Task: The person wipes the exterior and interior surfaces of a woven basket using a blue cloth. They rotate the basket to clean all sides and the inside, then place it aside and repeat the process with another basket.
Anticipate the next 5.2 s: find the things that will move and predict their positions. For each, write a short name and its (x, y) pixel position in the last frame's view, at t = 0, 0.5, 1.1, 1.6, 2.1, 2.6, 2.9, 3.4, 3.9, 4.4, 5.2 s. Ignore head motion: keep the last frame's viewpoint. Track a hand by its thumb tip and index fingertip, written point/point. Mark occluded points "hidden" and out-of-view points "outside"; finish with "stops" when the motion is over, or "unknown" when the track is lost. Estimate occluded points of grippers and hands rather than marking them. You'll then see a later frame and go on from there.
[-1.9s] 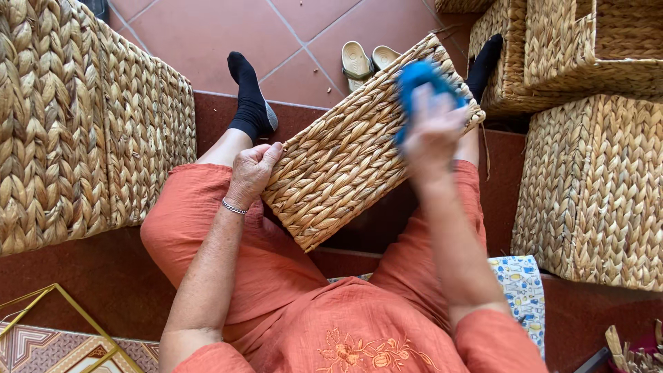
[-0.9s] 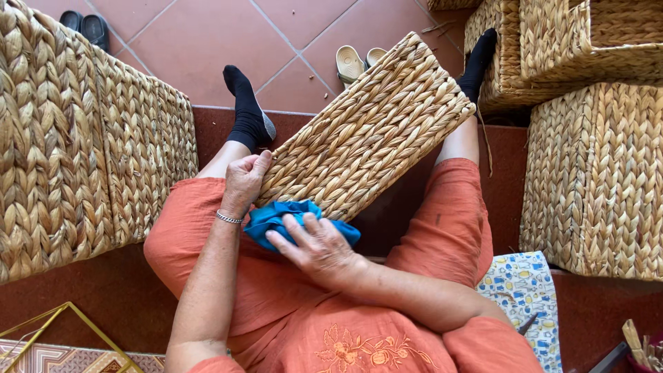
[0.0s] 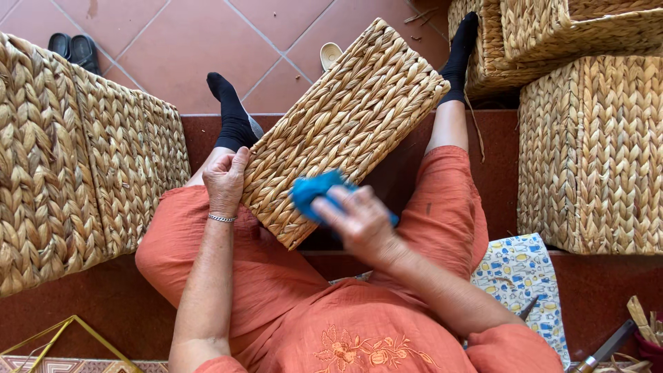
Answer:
blue cloth: (321, 194) (356, 161) (479, 106) (444, 77) (309, 134) (413, 109) (406, 112) (282, 176) (334, 130) (368, 73) (399, 123)
rectangular woven basket: (342, 132) (341, 132) (332, 131) (326, 141) (314, 146) (315, 156) (309, 160) (315, 152) (317, 151) (318, 147) (321, 146)
left hand: (243, 149)/(245, 162) (223, 167)/(237, 164) (205, 185)/(240, 165) (176, 156)/(216, 147) (181, 160)/(218, 148) (188, 157)/(209, 152) (205, 202)/(210, 174) (222, 187)/(207, 170) (223, 184)/(210, 165) (247, 184)/(219, 164) (231, 184)/(220, 163)
right hand: (337, 212)/(319, 200) (364, 190)/(350, 172) (480, 106)/(500, 83) (445, 63)/(447, 43) (320, 152)/(305, 130) (407, 106)/(414, 80) (401, 115)/(415, 86) (304, 197)/(285, 186) (336, 158)/(332, 129) (370, 86)/(368, 71) (400, 138)/(402, 113)

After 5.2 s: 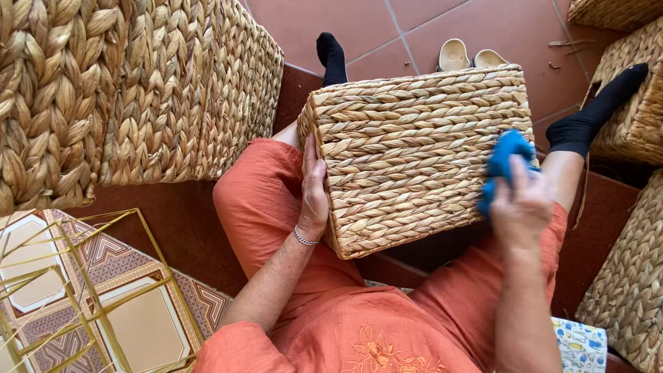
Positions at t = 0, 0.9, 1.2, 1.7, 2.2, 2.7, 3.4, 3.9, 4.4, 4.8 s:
blue cloth: (508, 164) (540, 196) (394, 213) (539, 194) (536, 194) (572, 179) (471, 82) (411, 96) (448, 143) (549, 216)
rectangular woven basket: (420, 159) (410, 161) (409, 159) (402, 156) (418, 156) (539, 50) outside (303, 13) (294, 6) (313, 23)
left hand: (318, 161)/(313, 134) (344, 180)/(312, 140) (328, 170)/(304, 140) (326, 170)/(305, 141) (353, 200)/(327, 152) (406, 25)/outside outside (367, 49)/(370, 8) (356, 71)/(365, 52) (386, 132)/(396, 117)
right hand: (500, 179)/(517, 155) (528, 201)/(550, 179) (392, 243)/(385, 220) (530, 203)/(555, 183) (536, 157)/(535, 158) (591, 144)/(607, 124) (462, 48)/(484, 28) (400, 85)/(414, 66) (443, 138)/(457, 123) (570, 229)/(567, 208)

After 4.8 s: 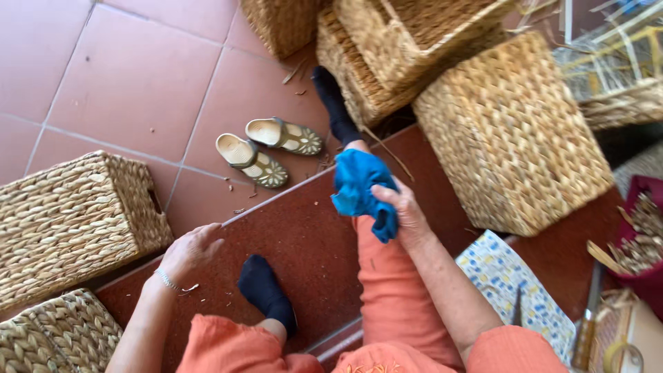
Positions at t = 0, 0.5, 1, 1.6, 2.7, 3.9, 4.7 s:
blue cloth: (363, 190) (530, 232) (559, 224) (529, 248) (493, 104) (425, 103) (432, 126)
rectangular woven basket: (513, 135) (513, 135) (513, 135) (518, 144) (357, 202) (350, 192) (344, 180)
left hand: (223, 236)/(219, 218) (161, 291)/(163, 268) (302, 258)/(301, 234) (446, 86)/(420, 55) (199, 227)/(94, 190) (267, 232)/(242, 213) (261, 224)/(240, 207)
right hand: (376, 188)/(368, 172) (564, 234)/(541, 223) (572, 210)/(575, 207) (531, 242)/(541, 239) (508, 124)/(491, 97) (425, 122)/(428, 95) (416, 146)/(433, 114)

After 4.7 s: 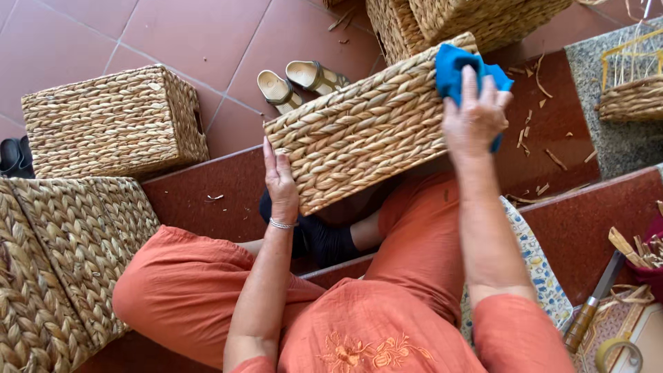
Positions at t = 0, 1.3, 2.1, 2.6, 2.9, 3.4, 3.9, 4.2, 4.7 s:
blue cloth: (466, 78) (458, 127) (329, 116) (317, 129) (377, 95) (297, 147) (478, 78) (338, 175) (417, 144)
rectangular woven basket: (368, 124) (377, 125) (389, 118) (387, 121) (384, 123) (389, 117) (372, 126) (383, 121) (379, 119)
left hand: (284, 155)/(268, 137) (279, 153)/(266, 136) (326, 190)/(277, 161) (317, 190)/(273, 166) (323, 195)/(271, 170) (316, 192)/(268, 165) (323, 190)/(272, 167) (296, 184)/(265, 166) (293, 176)/(264, 159)
right hand: (446, 99)/(469, 64) (455, 146)/(454, 123) (341, 142)/(320, 129) (312, 158)/(304, 140) (391, 113)/(367, 102) (292, 172)/(279, 154) (469, 104)/(480, 77) (340, 204)/(323, 187) (402, 167)/(402, 144)

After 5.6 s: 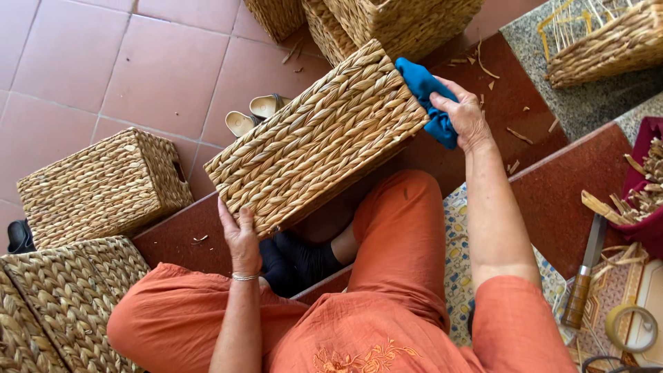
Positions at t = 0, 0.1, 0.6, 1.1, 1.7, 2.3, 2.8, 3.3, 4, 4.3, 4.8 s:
blue cloth: (427, 98) (420, 92) (333, 99) (281, 169) (364, 117) (386, 98) (444, 78) (432, 29) (394, 15) (291, 155) (331, 74)
rectangular woven basket: (316, 140) (309, 138) (296, 109) (290, 130) (284, 135) (259, 132) (350, 133) (353, 126) (339, 122) (358, 103) (351, 111)
left hand: (243, 207)/(221, 192) (233, 211)/(214, 194) (235, 183)/(219, 172) (247, 171)/(212, 121) (200, 136)/(145, 104) (172, 149)/(134, 118) (281, 139)/(276, 127) (269, 130)/(271, 121) (250, 123)/(270, 116) (243, 126)/(264, 114) (241, 127)/(261, 112)
right hand: (428, 93)/(425, 76) (423, 93)/(418, 72) (352, 116)/(338, 77) (311, 193)/(290, 154) (369, 142)/(368, 106) (389, 108)/(390, 79) (442, 106)/(460, 72) (427, 48)/(434, 9) (390, 52)/(392, 4) (299, 189)/(271, 172) (340, 118)/(320, 83)

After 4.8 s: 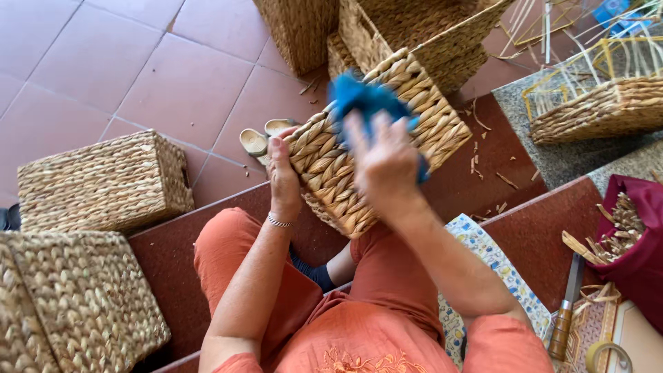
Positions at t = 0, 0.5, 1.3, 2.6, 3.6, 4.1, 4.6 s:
blue cloth: (368, 109) (427, 61) (421, 93) (444, 88) (344, 162) (421, 61) (379, 85)
rectangular woven basket: (373, 143) (365, 142) (347, 140) (345, 125) (351, 120) (365, 138) (359, 139)
left hand: (275, 143)/(292, 133) (298, 145)/(295, 136) (282, 140)/(280, 131) (268, 128)/(268, 120) (273, 124)/(272, 119) (299, 141)/(296, 131) (298, 156)/(290, 129)
right hand: (369, 146)/(358, 114) (420, 81)/(428, 46) (413, 118)/(416, 85) (438, 114)/(450, 85) (348, 194)/(330, 173) (417, 73)/(422, 44) (383, 100)/(370, 81)

